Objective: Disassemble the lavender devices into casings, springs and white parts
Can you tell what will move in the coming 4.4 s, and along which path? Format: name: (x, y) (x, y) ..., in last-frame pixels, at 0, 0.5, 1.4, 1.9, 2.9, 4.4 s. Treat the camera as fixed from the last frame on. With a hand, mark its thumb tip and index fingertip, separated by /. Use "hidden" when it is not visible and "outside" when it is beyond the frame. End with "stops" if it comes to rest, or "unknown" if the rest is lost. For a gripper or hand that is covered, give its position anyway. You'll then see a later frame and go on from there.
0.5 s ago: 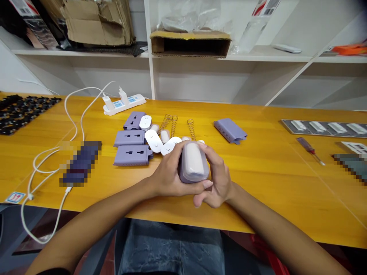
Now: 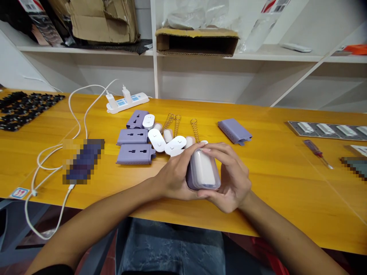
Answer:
lavender device with white top: (200, 171) (200, 170) (206, 181) (204, 178) (202, 173) (200, 170)
translucent plastic cap: (205, 169) (206, 168) (219, 178) (237, 140) (212, 143) (204, 146)
left hand: (216, 200)/(205, 144) (214, 194)/(205, 141) (214, 196)/(216, 161) (214, 196)/(219, 153) (213, 190)/(213, 151) (214, 190)/(205, 149)
right hand: (196, 191)/(204, 152) (198, 188)/(206, 150) (209, 181)/(202, 158) (225, 141)/(226, 127) (208, 145)/(208, 137) (204, 189)/(201, 151)

